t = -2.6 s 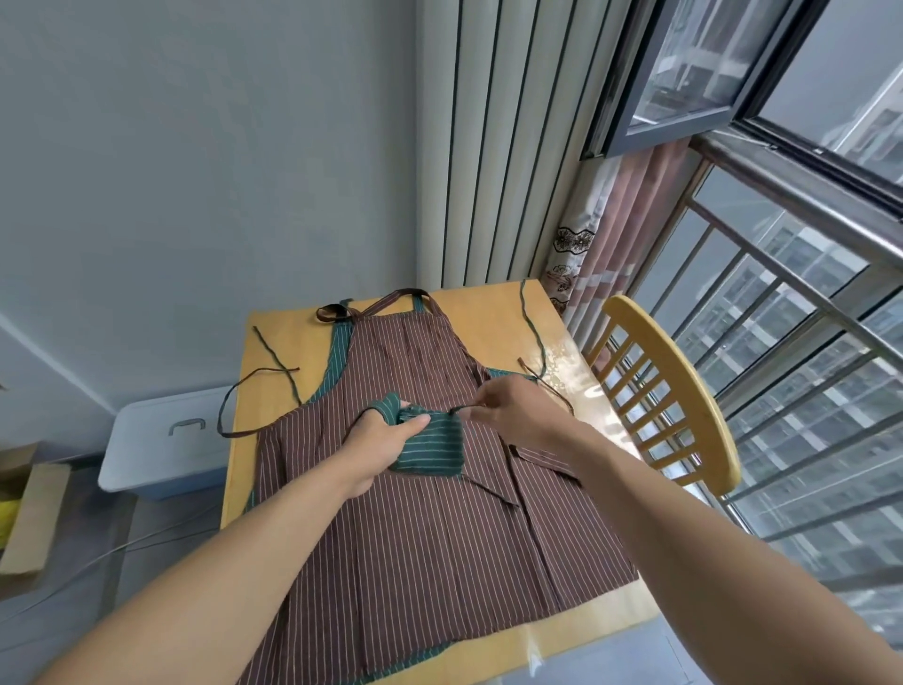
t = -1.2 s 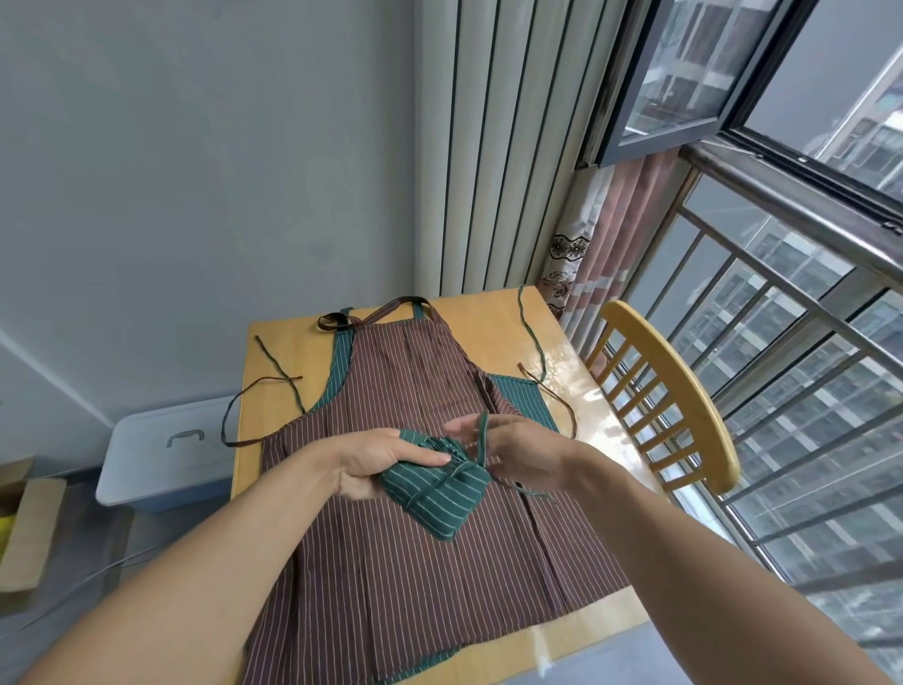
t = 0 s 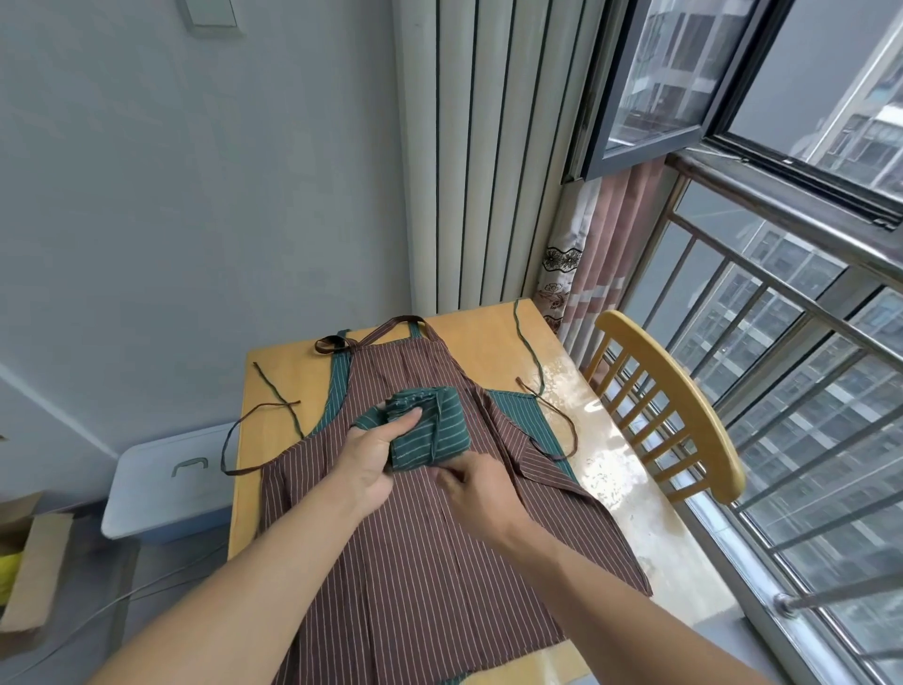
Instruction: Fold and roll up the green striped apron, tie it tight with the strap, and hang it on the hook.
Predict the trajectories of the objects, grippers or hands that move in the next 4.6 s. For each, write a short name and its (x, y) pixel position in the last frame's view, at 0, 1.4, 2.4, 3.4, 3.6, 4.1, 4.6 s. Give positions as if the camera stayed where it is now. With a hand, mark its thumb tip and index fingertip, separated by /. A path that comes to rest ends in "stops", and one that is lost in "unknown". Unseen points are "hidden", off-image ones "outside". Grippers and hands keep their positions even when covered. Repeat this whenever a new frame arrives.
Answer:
green striped apron: (426, 427) (455, 515) (453, 580) (463, 562) stops
left hand: (425, 419)/(419, 411) (455, 503)/(438, 495) (468, 570)/(472, 537) (468, 546)/(469, 543) (469, 556)/(473, 546) (469, 550)/(471, 545) (466, 568)/(447, 541)
right hand: (438, 472)/(430, 493) (455, 469)/(466, 467) (460, 551)/(466, 557) (491, 577)/(489, 580) (476, 551)/(474, 549) (483, 557)/(489, 506) (472, 559)/(478, 549)

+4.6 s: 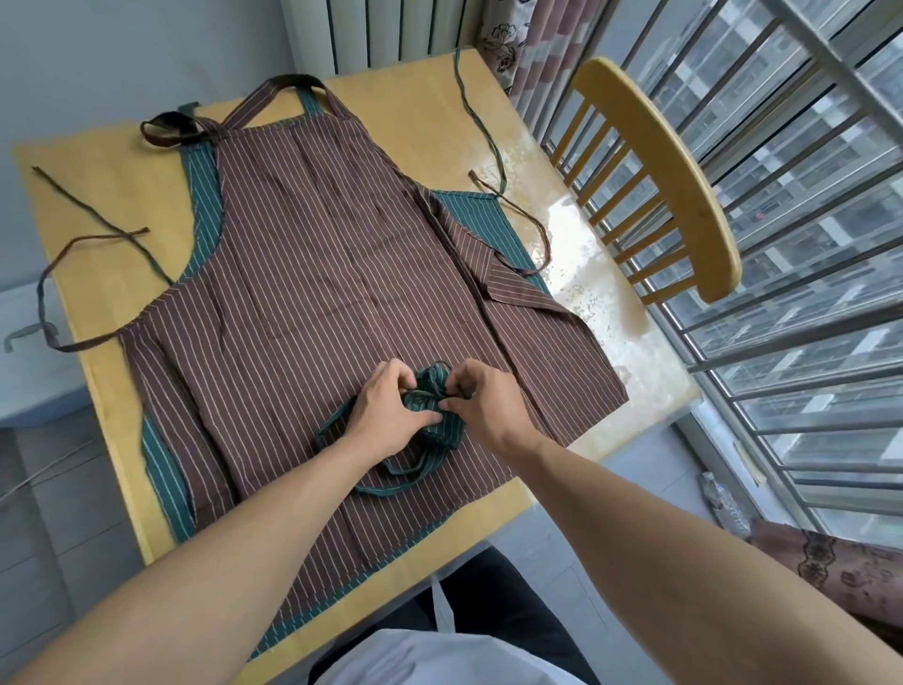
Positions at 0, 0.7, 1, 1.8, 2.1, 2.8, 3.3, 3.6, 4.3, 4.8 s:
green striped apron: (433, 410) (423, 408) (434, 409) (435, 409) (435, 410) (428, 410) (434, 405) (428, 405) (436, 399) (431, 391)
left hand: (441, 413)/(413, 388) (414, 403)/(405, 384) (419, 406)/(415, 390) (422, 408)/(429, 393) (427, 402)/(430, 389) (421, 406)/(425, 391) (410, 390)/(415, 376) (381, 381)/(388, 382) (370, 373)/(387, 375) (390, 387)/(394, 382)
right hand: (446, 403)/(454, 392) (435, 390)/(432, 389) (441, 380)/(432, 358) (452, 409)/(454, 403) (432, 399)/(440, 407) (448, 398)/(443, 407) (461, 383)/(469, 393) (453, 390)/(466, 396) (498, 404)/(466, 366) (458, 402)/(437, 364)

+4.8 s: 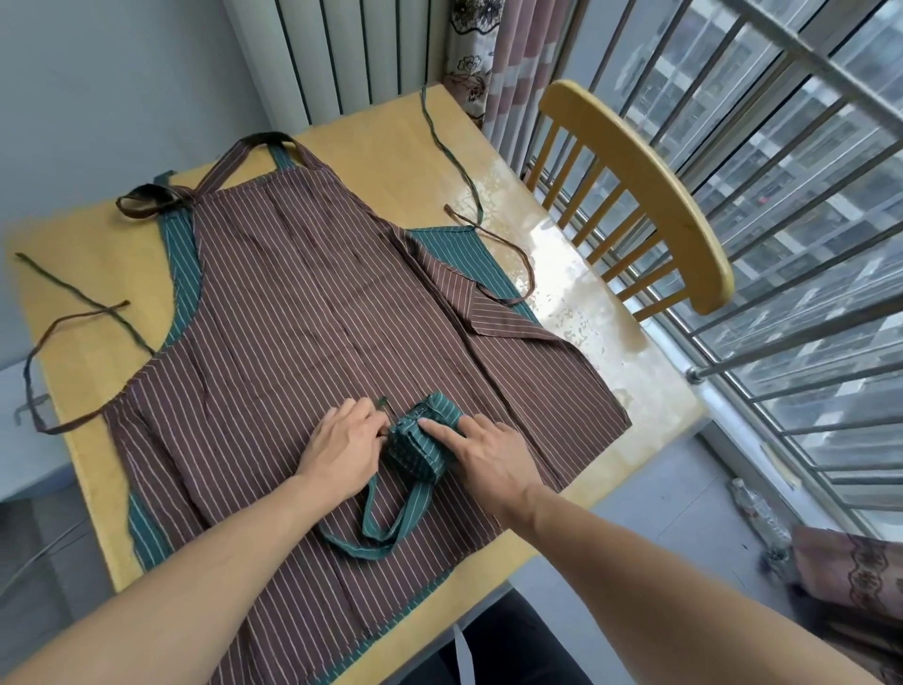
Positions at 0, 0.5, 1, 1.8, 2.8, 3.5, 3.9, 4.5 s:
green striped apron: (422, 439) (443, 409) (413, 472) (431, 466) (417, 467) (441, 461) stops
left hand: (380, 438)/(384, 432) (393, 477)/(403, 486) (367, 462)/(376, 488) (424, 469)/(417, 456) (389, 450)/(387, 438) (393, 441)/(401, 445) (435, 442)/(433, 432) (421, 475)/(416, 449)
right hand: (451, 449)/(424, 412) (460, 395)/(464, 419) (422, 453)/(434, 462) (454, 456)/(455, 457) (421, 490)/(417, 442) (456, 477)/(475, 468) (450, 435)/(451, 439) (442, 451)/(446, 435)

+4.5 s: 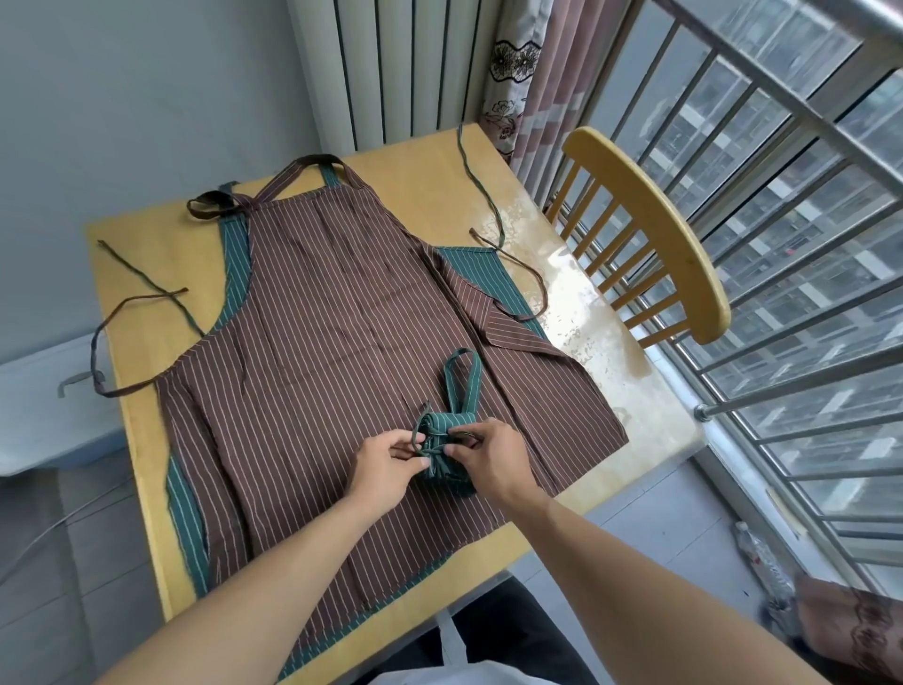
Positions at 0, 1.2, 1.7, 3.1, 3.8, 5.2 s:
left hand: (428, 463)/(426, 439) (412, 449)/(425, 441) (447, 426)/(450, 431) (460, 438)/(442, 450) (438, 422)/(440, 438) (447, 430)/(450, 422)
right hand: (449, 443)/(454, 430) (448, 435)/(450, 428) (458, 425)/(464, 418) (448, 427)/(455, 427) (453, 447)/(444, 439) (459, 421)/(463, 420)

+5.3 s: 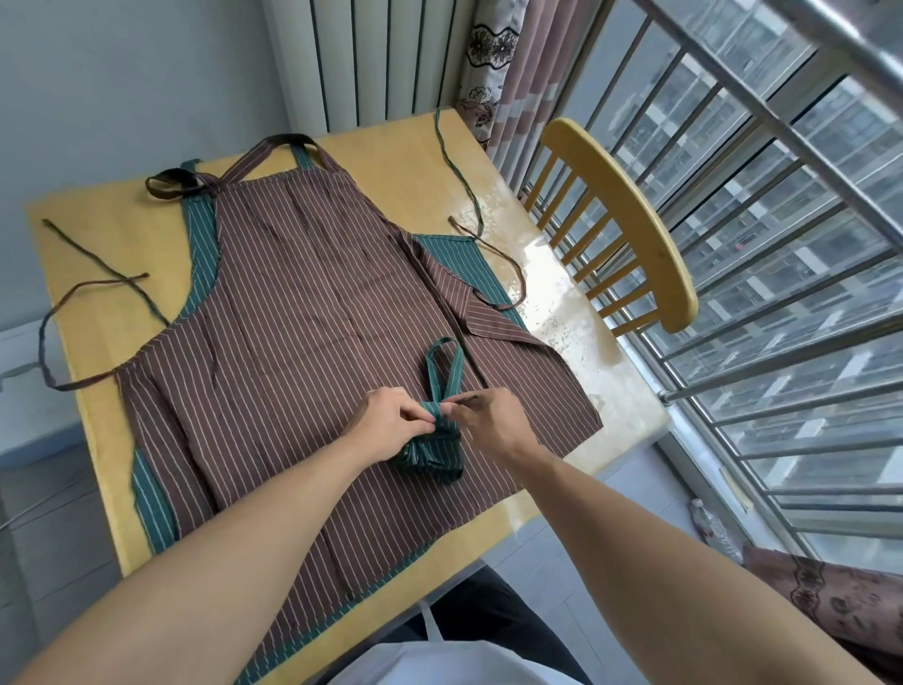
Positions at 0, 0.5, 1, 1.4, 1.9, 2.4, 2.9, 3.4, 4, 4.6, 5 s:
green striped apron: (432, 443) (436, 441) (428, 440) (444, 419) (506, 400) (694, 480) outside outside hidden hidden hidden
left hand: (435, 425)/(436, 420) (432, 432)/(424, 422) (420, 424)/(384, 428) (437, 437)/(421, 405) (496, 407)/(503, 389) (750, 517)/(783, 487) outside unknown
right hand: (443, 402)/(445, 404) (442, 380)/(463, 406) (438, 436)/(464, 413) (458, 417)/(457, 420) (548, 410)/(509, 406) (790, 558)/(725, 533) outside unknown

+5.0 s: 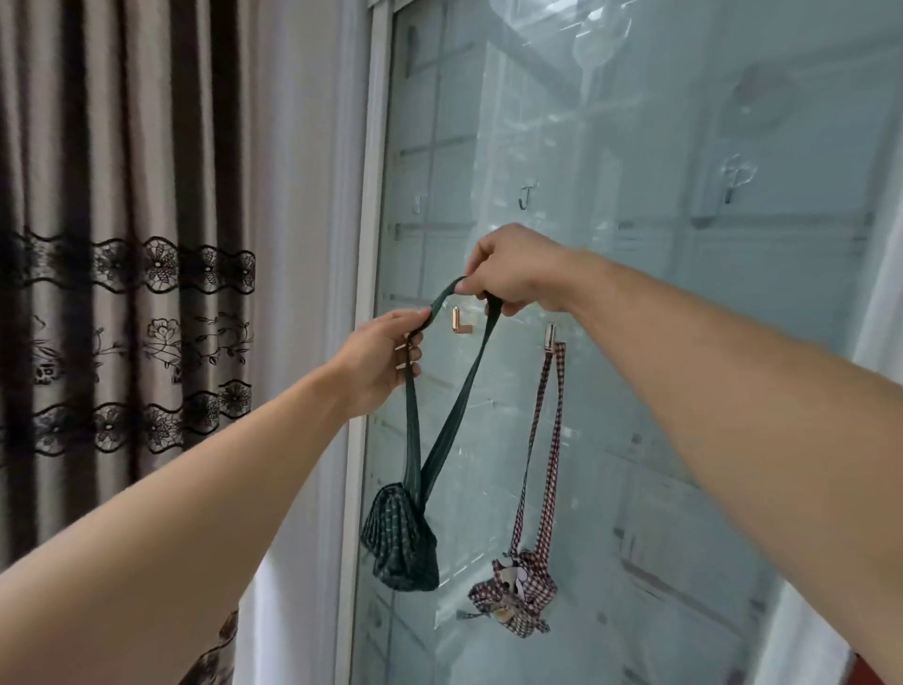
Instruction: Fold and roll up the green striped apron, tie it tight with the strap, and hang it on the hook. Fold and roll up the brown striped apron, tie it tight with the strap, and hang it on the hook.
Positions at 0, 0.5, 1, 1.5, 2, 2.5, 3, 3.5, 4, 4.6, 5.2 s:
green striped apron: (401, 537) (419, 514) (423, 537) (416, 542) (432, 553) (439, 545) (432, 554) (430, 554) hidden hidden hidden
left hand: (427, 317)/(430, 325) (454, 317)/(451, 315) (455, 344)/(460, 353) (417, 472)/(422, 486) (425, 562)/(432, 525) (431, 550)/(446, 526) (415, 552)/(427, 487) (365, 552)/(361, 499) outside unknown
right hand: (459, 287)/(470, 288) (457, 287)/(462, 281) (468, 326)/(469, 298) (445, 333)/(457, 304) (463, 315)/(460, 306) (472, 313)/(458, 310) (473, 320)/(460, 316) (410, 325)/(392, 321) outside unknown

